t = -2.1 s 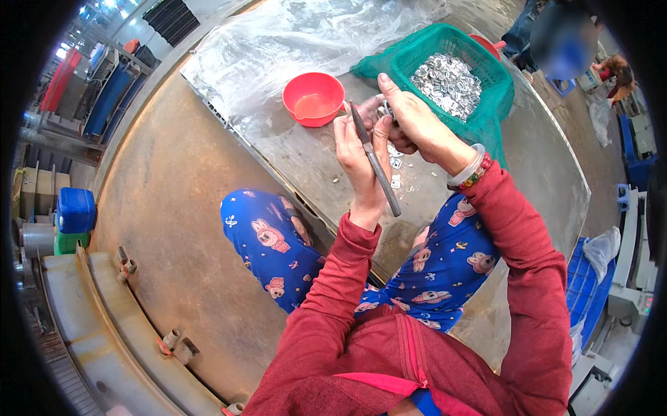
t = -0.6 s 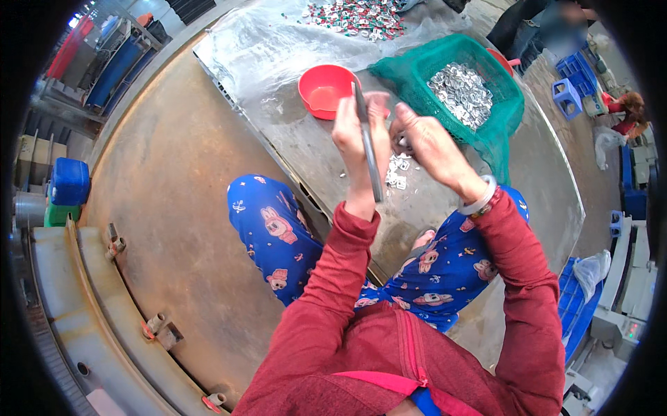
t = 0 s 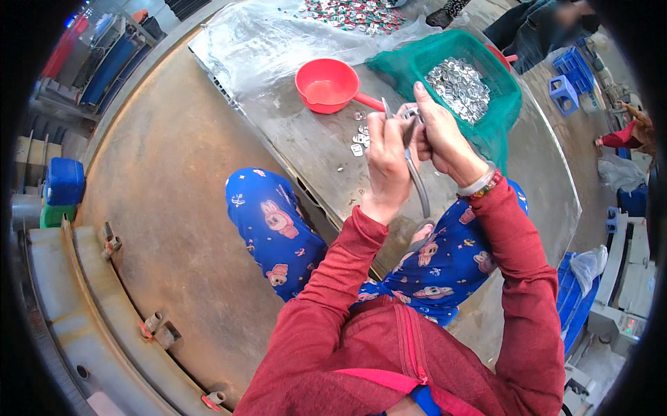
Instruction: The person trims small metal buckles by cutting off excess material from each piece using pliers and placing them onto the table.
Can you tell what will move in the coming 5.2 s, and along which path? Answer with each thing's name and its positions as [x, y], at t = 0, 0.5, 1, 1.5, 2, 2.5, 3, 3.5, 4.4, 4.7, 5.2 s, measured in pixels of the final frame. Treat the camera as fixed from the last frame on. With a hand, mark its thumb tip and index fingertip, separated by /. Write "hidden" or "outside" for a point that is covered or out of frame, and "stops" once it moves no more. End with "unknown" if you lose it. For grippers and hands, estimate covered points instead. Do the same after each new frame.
dark metal pliers: [407, 156] [397, 151] [418, 165] [379, 149] [390, 135] [397, 141] [387, 129] [387, 106] [413, 129] [416, 137] [410, 137]
handful of silver buckles: [413, 118] [411, 113] [420, 107] [402, 122] [404, 105] [413, 104] [415, 114] [412, 92] [424, 95] [431, 119] [431, 126]
left hand: [414, 123]/[407, 118] [409, 121]/[401, 112] [427, 132]/[416, 134] [394, 122]/[390, 112] [391, 117]/[384, 106] [413, 112]/[400, 101] [402, 100]/[394, 98] [398, 82]/[393, 86] [433, 116]/[423, 102] [428, 119]/[422, 113] [427, 127]/[425, 117]
right hand: [419, 82]/[406, 120] [420, 80]/[405, 118] [424, 75]/[411, 110] [398, 100]/[397, 128] [403, 109]/[403, 112] [416, 90]/[421, 100] [419, 100]/[428, 112] [413, 88]/[423, 103] [433, 92]/[428, 104] [436, 114]/[434, 127] [441, 125]/[434, 122]

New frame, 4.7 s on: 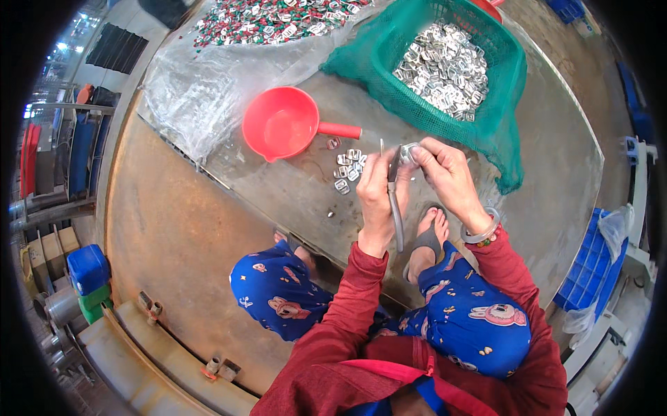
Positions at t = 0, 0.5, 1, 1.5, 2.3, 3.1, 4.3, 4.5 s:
dark metal pliers: [392, 189] [386, 185] [392, 179] [388, 198] [370, 204] [360, 217] [347, 219] [364, 230]
handful of silver buckles: [409, 155] [411, 157] [411, 152] [405, 167] [395, 185] [374, 198] hidden hidden
left hand: [404, 158]/[394, 150] [407, 161]/[401, 147] [414, 157]/[405, 147] [398, 167]/[397, 163] [403, 184]/[396, 175] [377, 194]/[371, 179] [359, 206]/[352, 206] [376, 216]/[368, 210]
right hand: [414, 149]/[415, 162] [424, 155]/[415, 149] [419, 162]/[411, 140] [413, 173]/[405, 156] [411, 191]/[391, 174] [397, 208]/[376, 186] [385, 170]/[391, 167] [389, 179]/[391, 174]

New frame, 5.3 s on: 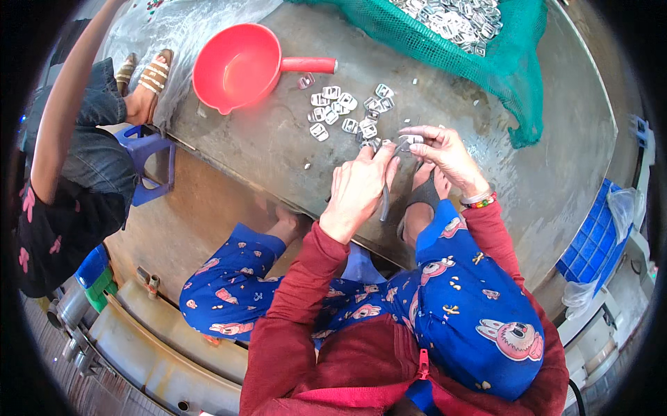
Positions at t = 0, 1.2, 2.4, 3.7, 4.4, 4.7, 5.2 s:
dark metal pliers: [388, 177] [369, 172] [373, 170] [371, 148] [376, 167] [386, 155] [367, 166]
silver metal buckle: [411, 140] [411, 149] [412, 140] [397, 140] [411, 140] [402, 142] [397, 151]
left hand: [393, 161]/[389, 144] [394, 162]/[397, 164] [383, 156]/[383, 153] [386, 139]/[389, 151] [407, 156]/[387, 148] [403, 149]/[385, 135] [379, 146]/[371, 136]
right hand: [412, 148]/[402, 133] [416, 135]/[408, 141] [416, 125]/[402, 129] [398, 139]/[396, 133] [420, 135]/[419, 132] [411, 138]/[405, 132] [403, 145]/[396, 139]

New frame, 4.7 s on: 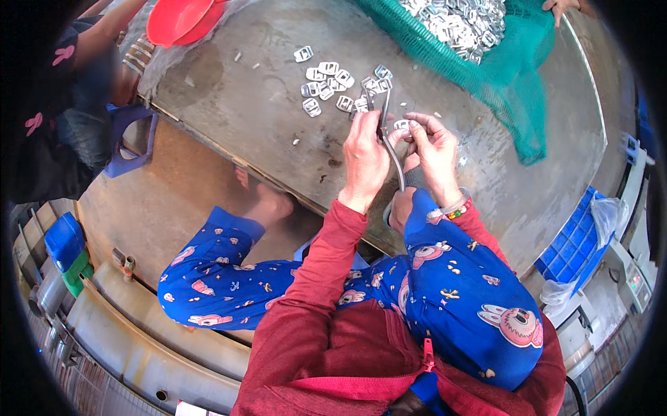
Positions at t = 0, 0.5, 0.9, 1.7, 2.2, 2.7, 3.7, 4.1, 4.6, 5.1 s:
dark metal pliers: [385, 137] [364, 147] [389, 156] [384, 154] [395, 163] [356, 145] [390, 163] [385, 160] [381, 153] [399, 162]
silver metal buckle: [402, 126] [396, 134] [399, 133] [398, 136] [402, 141] [391, 155] [404, 144] [399, 141] [401, 151] [412, 139]
left hand: [403, 133]/[386, 117] [378, 127]/[371, 116] [402, 143]/[392, 136] [396, 142]/[390, 132] [396, 148]/[391, 143] [371, 129]/[366, 126] [401, 147]/[394, 143] [399, 143]/[391, 137] [394, 135]/[386, 135] [407, 145]/[399, 143]
right hand: [412, 123]/[406, 116] [403, 129]/[396, 122] [403, 125]/[400, 111] [405, 132]/[397, 128] [405, 133]/[398, 130] [403, 139]/[397, 137] [411, 134]/[405, 133] [409, 134]/[404, 132] [410, 140]/[405, 135] [417, 133]/[411, 124]

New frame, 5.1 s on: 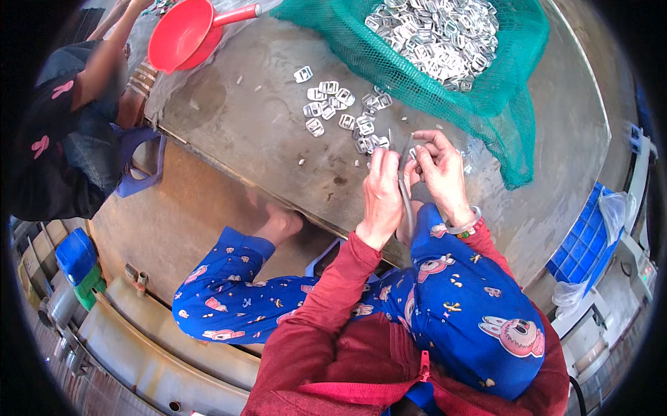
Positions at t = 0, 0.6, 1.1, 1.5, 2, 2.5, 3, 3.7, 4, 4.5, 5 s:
dark metal pliers: [401, 179] [397, 171] [394, 168] [371, 165] [283, 168] [346, 178] [372, 192] [377, 202] [368, 204] [374, 202] [374, 187]
silver metal buckle: hidden hidden hidden hidden hidden [378, 126] [391, 157] [378, 169] [376, 168] [377, 170] [388, 174]
left hand: [408, 162]/[400, 160] [409, 158]/[403, 151] [405, 155]/[399, 153] [382, 142]/[394, 148] [290, 146]/[296, 141] [356, 163]/[347, 153] [374, 183]/[368, 175] [372, 190]/[362, 191] [368, 193]/[358, 194] [371, 191]/[362, 192] [375, 188]/[371, 191]
right hand: [417, 149]/[412, 140] [418, 151]/[411, 143] [419, 151]/[413, 138] [422, 146]/[415, 135] [409, 118]/[411, 108] [374, 121]/[368, 114] [397, 158]/[393, 152] [381, 174]/[378, 166] [379, 176]/[376, 164] [378, 176]/[374, 164] [386, 165]/[380, 169]

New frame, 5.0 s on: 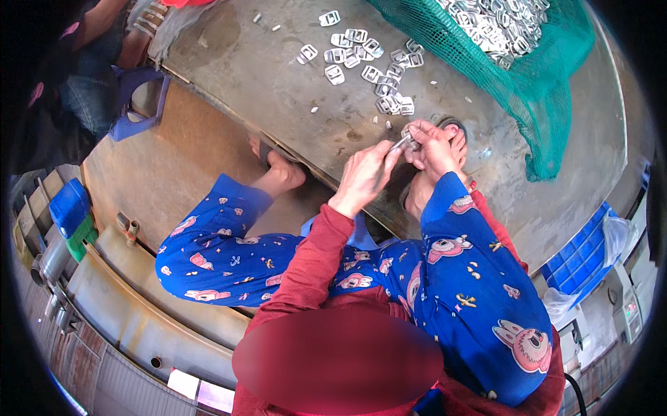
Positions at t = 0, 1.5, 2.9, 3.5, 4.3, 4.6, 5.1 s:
dark metal pliers: [394, 150] [353, 151] [396, 157] [353, 151] [373, 147] [380, 147] [391, 154]
silver metal buckle: hidden hidden hidden hidden [394, 100] [395, 108] [406, 116]
left hand: [395, 150]/[390, 154] [359, 141]/[350, 146] [399, 150]/[389, 145] [364, 138]/[351, 145] [381, 136]/[370, 139] [386, 135]/[381, 125] [396, 141]/[385, 145]
right hand: [409, 128]/[402, 132] [462, 97]/[463, 76] [410, 122]/[404, 114] [509, 95]/[500, 65] [399, 104]/[394, 95] [402, 112]/[396, 103] [409, 108]/[397, 108]

